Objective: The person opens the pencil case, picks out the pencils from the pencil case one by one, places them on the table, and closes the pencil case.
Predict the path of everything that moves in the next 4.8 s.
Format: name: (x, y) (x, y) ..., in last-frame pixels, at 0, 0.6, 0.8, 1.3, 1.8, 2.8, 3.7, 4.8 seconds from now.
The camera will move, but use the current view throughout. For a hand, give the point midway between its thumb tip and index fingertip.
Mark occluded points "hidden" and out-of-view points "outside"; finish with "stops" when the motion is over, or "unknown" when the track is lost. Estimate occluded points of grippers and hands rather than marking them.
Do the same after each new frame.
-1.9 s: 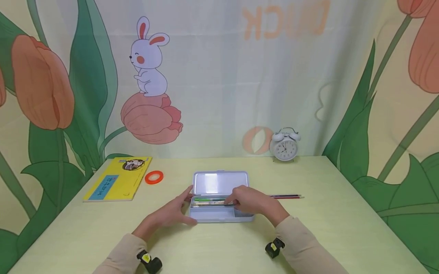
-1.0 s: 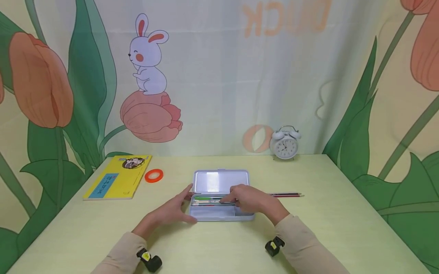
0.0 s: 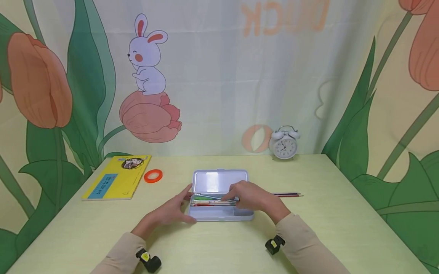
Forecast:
teal pencil: (222, 199) (222, 198) (222, 198) (222, 201) (226, 202) (251, 203) (283, 206) (281, 203)
right hand: (229, 197) (232, 194) (232, 195) (231, 197) (232, 197) (252, 199) (286, 204) (281, 198)

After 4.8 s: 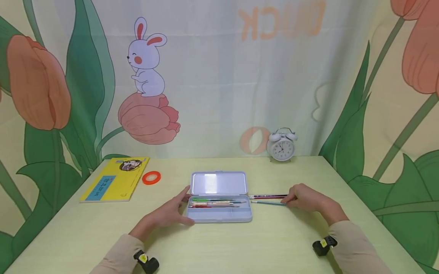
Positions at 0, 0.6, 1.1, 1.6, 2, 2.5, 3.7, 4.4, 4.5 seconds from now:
right hand: (279, 199) (277, 197) (278, 196) (278, 196) (279, 197) (268, 191) (231, 193) (231, 196) (231, 197)

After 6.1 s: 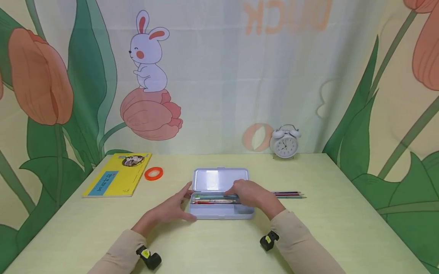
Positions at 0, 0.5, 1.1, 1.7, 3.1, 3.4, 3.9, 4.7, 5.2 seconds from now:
teal pencil: (222, 197) (222, 198) (234, 193) (254, 195) (285, 196) (285, 202) (285, 205) (282, 204) (281, 200)
right hand: (232, 192) (234, 192) (246, 189) (262, 191) (293, 193) (293, 196) (288, 199) (283, 198) (283, 197)

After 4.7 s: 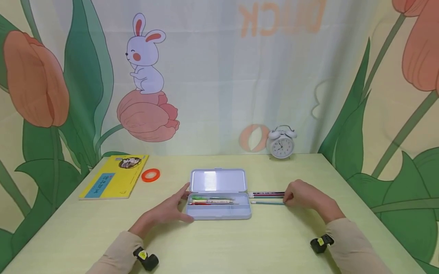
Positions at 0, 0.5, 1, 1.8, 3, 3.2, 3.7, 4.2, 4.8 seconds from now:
right hand: (279, 198) (279, 197) (278, 196) (277, 196) (242, 191) (232, 191) (228, 195) (229, 196) (225, 198)

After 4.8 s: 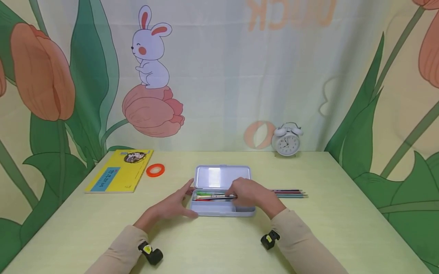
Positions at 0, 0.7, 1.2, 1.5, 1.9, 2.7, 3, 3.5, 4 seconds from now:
black pencil: (224, 198) (223, 195) (223, 195) (223, 197) (224, 198) (224, 195) (226, 195) (253, 195) (279, 195)
right hand: (230, 195) (225, 191) (225, 191) (225, 192) (226, 193) (225, 191) (227, 190) (254, 190) (277, 191)

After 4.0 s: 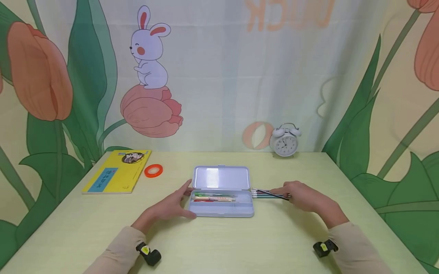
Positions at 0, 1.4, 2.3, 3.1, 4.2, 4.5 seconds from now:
right hand: (275, 191) (278, 198) (279, 196) (280, 198) (243, 193) (243, 193)

